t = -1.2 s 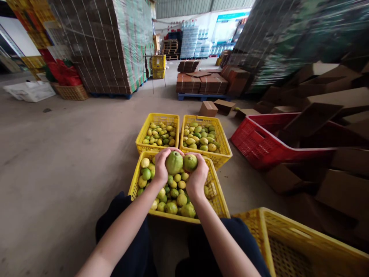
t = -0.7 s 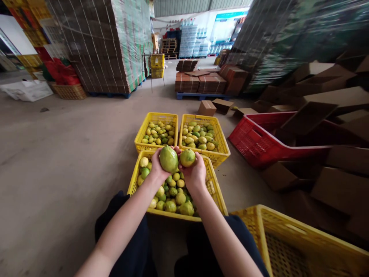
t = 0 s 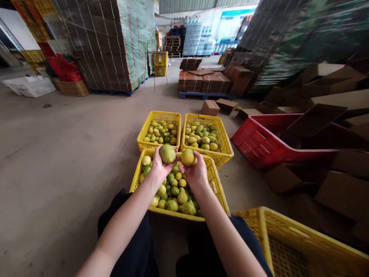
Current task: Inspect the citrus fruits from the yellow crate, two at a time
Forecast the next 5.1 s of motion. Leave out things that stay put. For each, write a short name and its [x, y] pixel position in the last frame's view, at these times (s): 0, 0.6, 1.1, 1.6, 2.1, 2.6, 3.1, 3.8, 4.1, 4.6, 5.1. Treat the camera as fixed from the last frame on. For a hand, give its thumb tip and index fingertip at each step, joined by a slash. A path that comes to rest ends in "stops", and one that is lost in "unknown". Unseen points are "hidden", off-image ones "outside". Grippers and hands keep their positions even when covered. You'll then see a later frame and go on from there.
large green citrus fruit: [168, 154] [169, 153] [172, 155] [177, 159] [174, 157] [170, 159] [187, 154] [184, 158] [179, 161] [189, 161] [196, 166]
small yellow-green lemon: [187, 157] [189, 157] [193, 151] [187, 149] [187, 151] [180, 150] [166, 151] [168, 154] [164, 154] [165, 156] [168, 159]
left hand: [162, 145]/[169, 146] [164, 143]/[171, 144] [169, 144]/[177, 142] [172, 148]/[183, 141] [168, 146]/[182, 141] [167, 143]/[180, 144] [162, 140]/[168, 142] [163, 142]/[175, 146] [160, 142]/[167, 148] [161, 143]/[166, 149] [167, 146]/[169, 150]
right hand: [193, 152]/[185, 153] [193, 151]/[189, 154] [190, 151]/[194, 144] [190, 151]/[192, 139] [165, 165]/[178, 145] [166, 169]/[175, 149] [181, 163]/[189, 142] [181, 164]/[182, 144] [176, 169]/[176, 147] [194, 152]/[187, 147] [200, 152]/[192, 154]

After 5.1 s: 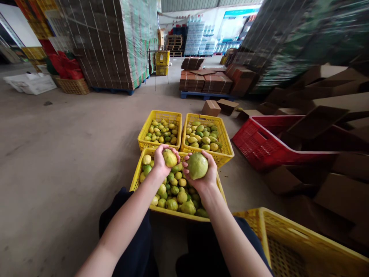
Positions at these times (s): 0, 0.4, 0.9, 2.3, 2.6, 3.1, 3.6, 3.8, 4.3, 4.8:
large green citrus fruit: [197, 165] [196, 166] [193, 154] [200, 166] [198, 168] [198, 168] [197, 168] [197, 166] [204, 162] [209, 164]
small yellow-green lemon: [170, 158] [170, 159] [173, 151] [173, 160] [173, 160] [173, 160] [173, 161] [172, 160] [169, 151] [169, 157]
left hand: [168, 146]/[170, 150] [169, 147]/[171, 150] [172, 144]/[175, 144] [171, 142]/[180, 154] [169, 140]/[181, 155] [171, 142]/[181, 155] [172, 143]/[181, 155] [171, 143]/[180, 153] [168, 140]/[172, 141] [173, 144]/[171, 148]
right hand: [201, 152]/[193, 154] [201, 152]/[193, 154] [204, 150]/[192, 148] [199, 151]/[193, 152] [199, 149]/[190, 155] [198, 151]/[189, 154] [198, 151]/[190, 154] [198, 152]/[190, 152] [210, 149]/[204, 150] [215, 152]/[208, 149]

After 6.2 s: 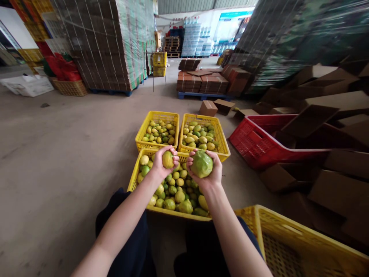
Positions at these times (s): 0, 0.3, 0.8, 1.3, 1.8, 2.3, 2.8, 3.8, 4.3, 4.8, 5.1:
large green citrus fruit: [202, 164] [201, 164] [198, 165] [200, 156] [200, 154] [198, 165] [200, 168] [191, 161] [194, 161] [192, 160] [188, 160]
small yellow-green lemon: [168, 159] [168, 160] [170, 161] [167, 149] [164, 155] [169, 159] [170, 162] [168, 155] [165, 154] [168, 154] [165, 155]
left hand: [172, 148]/[171, 151] [173, 148]/[171, 151] [175, 149]/[173, 153] [164, 144]/[169, 144] [162, 143]/[166, 146] [165, 143]/[175, 154] [163, 149]/[174, 157] [163, 145]/[170, 148] [165, 144]/[164, 146] stops
right hand: [206, 152]/[199, 149] [205, 152]/[199, 150] [201, 153]/[195, 151] [205, 149]/[200, 149] [209, 148]/[200, 145] [209, 151]/[198, 153] [211, 159]/[200, 156] [195, 152]/[193, 152] [198, 150]/[199, 152] [196, 152]/[193, 152] [191, 151]/[187, 151]

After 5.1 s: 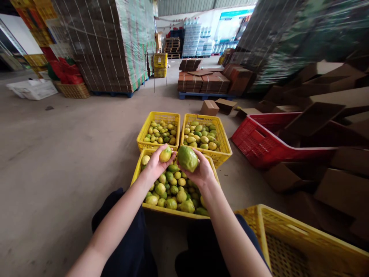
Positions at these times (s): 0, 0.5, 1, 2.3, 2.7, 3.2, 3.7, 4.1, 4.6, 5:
large green citrus fruit: [188, 158] [190, 160] [194, 159] [192, 162] [193, 163] [214, 165] [208, 169] [182, 196] hidden hidden
small yellow-green lemon: [165, 155] [169, 155] [166, 153] [164, 150] [169, 154] [174, 213] hidden hidden hidden hidden
left hand: [166, 145]/[167, 145] [166, 145]/[174, 147] [166, 144]/[173, 147] [162, 146]/[170, 142] [166, 145]/[175, 146] [181, 202]/[180, 208] [169, 183]/[166, 179] [159, 180]/[157, 177] [160, 179]/[157, 176] [158, 181]/[154, 180]
right hand: [191, 150]/[187, 150] [192, 149]/[187, 149] [196, 153]/[190, 149] [194, 152]/[188, 152] [195, 153]/[188, 151] [217, 155]/[210, 150] [212, 159]/[206, 157] [182, 180]/[182, 181] [203, 164]/[199, 161] [203, 164]/[201, 160]

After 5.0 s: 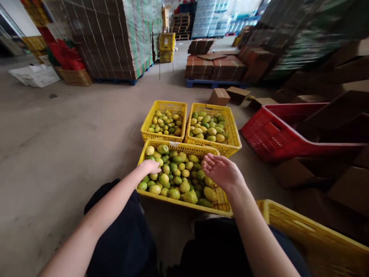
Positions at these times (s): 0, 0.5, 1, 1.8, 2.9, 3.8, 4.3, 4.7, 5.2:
large yellow citrus fruit: hidden hidden hidden [210, 159] [218, 158] [211, 149] [204, 147] [201, 152] [202, 156]
small green citrus fruit: hidden hidden hidden hidden [168, 154] [184, 141] [172, 146] [174, 150] [177, 154]
left hand: [163, 173]/[159, 171] [157, 177]/[161, 176] [162, 173]/[160, 168] [153, 168]/[153, 166] [167, 155]/[164, 157] [183, 128]/[190, 129] [169, 133]/[174, 134] [174, 138]/[178, 139] [179, 140]/[181, 143]
right hand: [213, 158]/[211, 152] [227, 152]/[229, 149] [216, 151]/[219, 146] [219, 150]/[211, 148] [226, 150]/[222, 147] [210, 137]/[206, 133] [205, 135]/[203, 132] [200, 142]/[195, 139] [201, 142]/[196, 142]

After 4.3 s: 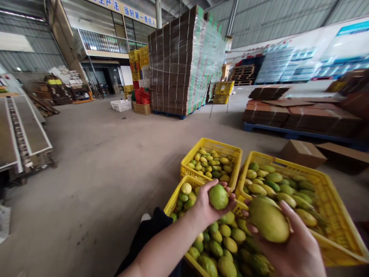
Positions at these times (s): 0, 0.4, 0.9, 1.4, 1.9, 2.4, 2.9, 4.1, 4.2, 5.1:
large yellow citrus fruit: [269, 220] [261, 225] [264, 232] [264, 232] [275, 236] [296, 255] [297, 261] [250, 265] [250, 264] [261, 248]
small green citrus fruit: [219, 197] [221, 204] [224, 209] [224, 210] [227, 211] [246, 264] [237, 242] [227, 222] [226, 220] [223, 214]
left hand: [217, 180]/[223, 184] [223, 188]/[228, 192] [230, 194]/[232, 199] [231, 195]/[234, 200] [238, 212]/[239, 217] outside [252, 260]/[253, 262] [236, 225]/[236, 221] [236, 224]/[238, 222] [223, 199]/[227, 200]
right hand: [270, 203]/[267, 198] [260, 209]/[253, 203] [264, 211]/[254, 207] [266, 213]/[254, 210] [276, 216]/[270, 215] [298, 232]/[288, 228] [277, 243]/[281, 240] [239, 261]/[231, 240] [240, 261]/[232, 240] [272, 236]/[261, 229]

